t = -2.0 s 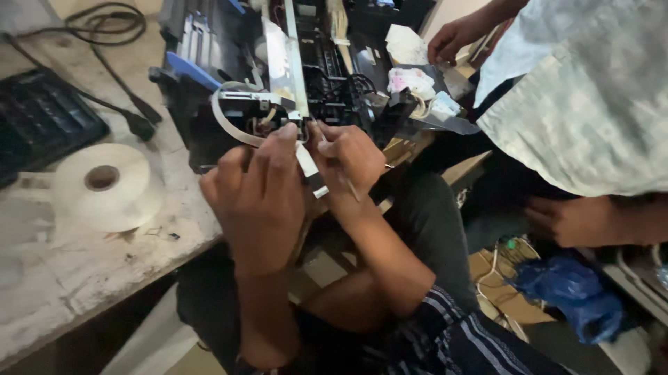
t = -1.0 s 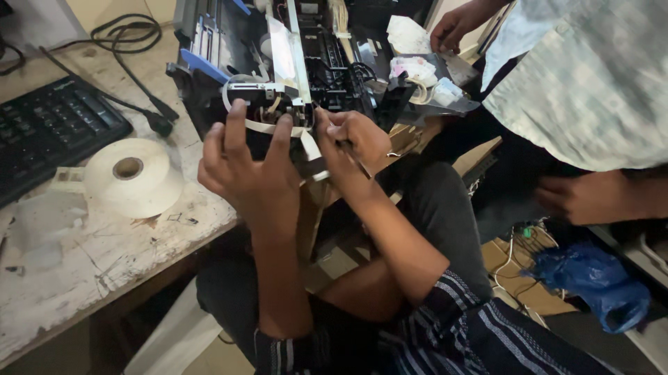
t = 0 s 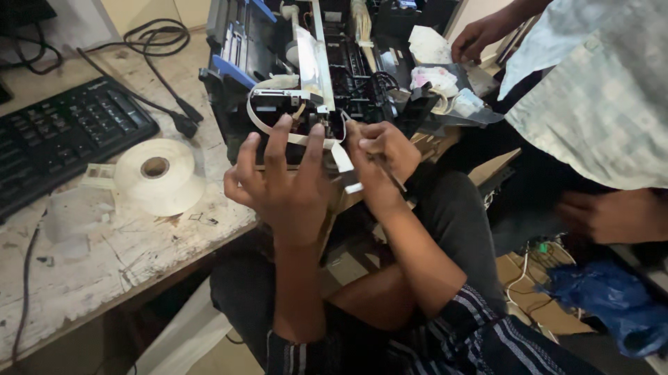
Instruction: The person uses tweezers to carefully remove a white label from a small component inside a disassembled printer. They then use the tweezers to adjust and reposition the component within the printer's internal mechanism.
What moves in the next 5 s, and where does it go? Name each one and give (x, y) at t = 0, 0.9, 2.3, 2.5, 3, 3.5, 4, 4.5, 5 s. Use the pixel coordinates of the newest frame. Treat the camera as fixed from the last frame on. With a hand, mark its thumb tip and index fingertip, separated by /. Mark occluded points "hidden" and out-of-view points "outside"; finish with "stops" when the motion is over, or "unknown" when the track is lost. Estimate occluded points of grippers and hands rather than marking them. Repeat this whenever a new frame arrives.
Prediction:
metal tweezers: (382, 167) (375, 163) (417, 139) (402, 133) (406, 163) (396, 161) (396, 161) (394, 158) (393, 156)
white ribbon cable with blue tip: (303, 140) (312, 144) (306, 149) (306, 147) (308, 147) (307, 154) stops
left hand: (312, 144)/(319, 128) (326, 142)/(327, 125) (317, 143)/(323, 127) (316, 140)/(323, 126) (318, 142)/(321, 126) (323, 148)/(325, 132) (322, 145)/(323, 132) (324, 150)/(324, 134) (324, 152)/(324, 135)
right hand: (351, 123)/(370, 146) (354, 139)/(363, 147) (387, 131)/(419, 129) (380, 131)/(401, 125) (387, 141)/(418, 156) (375, 142)/(397, 159) (382, 142)/(397, 157) (375, 138)/(395, 157) (381, 142)/(391, 155)

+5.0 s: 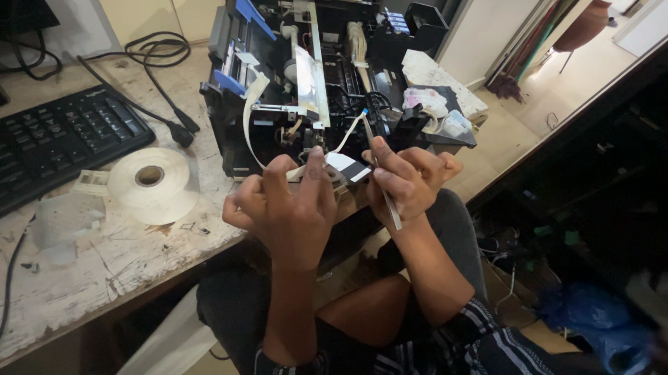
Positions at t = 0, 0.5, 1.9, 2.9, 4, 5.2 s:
metal tweezers: (382, 173) (386, 168) (373, 173) (371, 179) (425, 157) (432, 145)
left hand: (317, 167)/(318, 151) (318, 164)/(321, 153) (320, 167)/(317, 155) (321, 168)/(317, 156) (332, 177)/(338, 166) (320, 172)/(325, 164)
right hand: (371, 159)/(380, 172) (374, 148)/(392, 156) (353, 163)/(373, 173) (361, 163)/(372, 183) (384, 148)/(384, 148) (476, 116)/(418, 104)

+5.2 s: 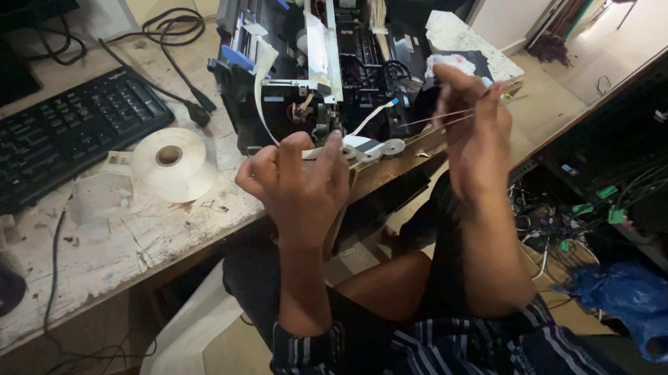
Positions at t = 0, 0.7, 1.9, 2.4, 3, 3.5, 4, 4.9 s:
metal tweezers: (454, 115) (426, 124) (419, 147) (416, 144) (376, 158) (384, 148) (384, 155) (380, 155)
right hand: (503, 79)/(440, 70) (414, 121)/(419, 107) (406, 153)/(398, 138) (393, 128)/(397, 119) (360, 150)/(358, 148) (362, 132)/(370, 140) (365, 146)/(372, 151) (364, 143)/(364, 151)

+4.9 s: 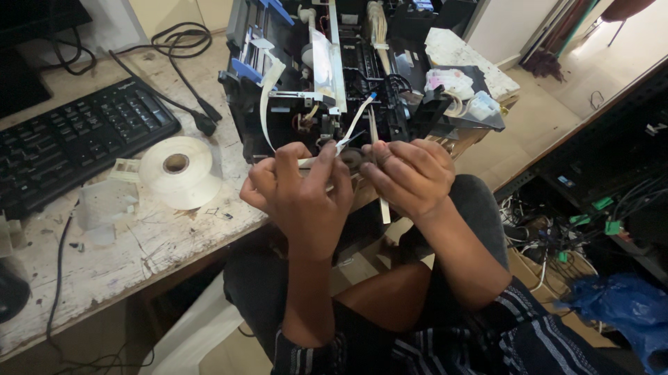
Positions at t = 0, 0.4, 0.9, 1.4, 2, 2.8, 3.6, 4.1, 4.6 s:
right hand: (363, 153)/(364, 161) (359, 146)/(364, 153) (357, 149)/(364, 157) (363, 162)/(370, 166) (358, 151)/(365, 160) (358, 149)/(366, 154) (353, 144)/(366, 154) (358, 148)/(369, 159) (359, 143)/(369, 159)

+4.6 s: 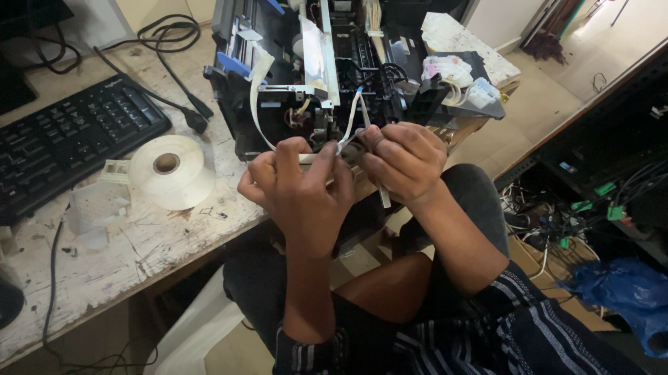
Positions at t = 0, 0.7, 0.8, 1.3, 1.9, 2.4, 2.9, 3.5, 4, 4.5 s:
metal tweezers: (374, 150) (375, 149) (397, 151) (426, 158) (408, 117) (387, 128) (389, 154) (354, 144) (347, 157) (342, 165)
white ribbon cable with blue tip: (308, 158) (296, 149) (288, 148) (300, 140) (325, 126) (306, 121) (297, 137) (285, 149) stops
left hand: (339, 160)/(333, 147) (350, 150)/(328, 152) (346, 150)/(324, 151) (358, 146)/(341, 140) (348, 142)/(339, 118) (388, 143)/(380, 108) (372, 126)/(368, 121) (353, 137)/(346, 131) (351, 136)/(347, 135) (348, 137)/(341, 134)
right hand: (355, 137)/(366, 153) (366, 150)/(375, 155) (375, 141)/(386, 146) (390, 154)/(405, 132) (376, 114)/(378, 112) (358, 133)/(363, 131) (354, 159)/(361, 136) (367, 167)/(348, 145) (358, 158)/(342, 179) (349, 165)/(332, 173)

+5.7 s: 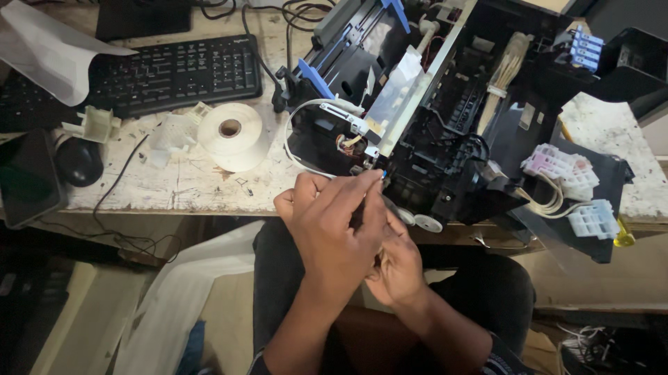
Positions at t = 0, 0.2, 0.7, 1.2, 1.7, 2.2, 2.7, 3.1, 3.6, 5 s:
right hand: (379, 223)/(360, 197) (382, 218)/(362, 197) (391, 216)/(365, 209) (390, 214)/(371, 214) (389, 215)/(365, 191) (389, 214)/(368, 190) (385, 218)/(369, 186) (384, 217)/(367, 184) (381, 220)/(369, 186) (388, 214)/(367, 201)

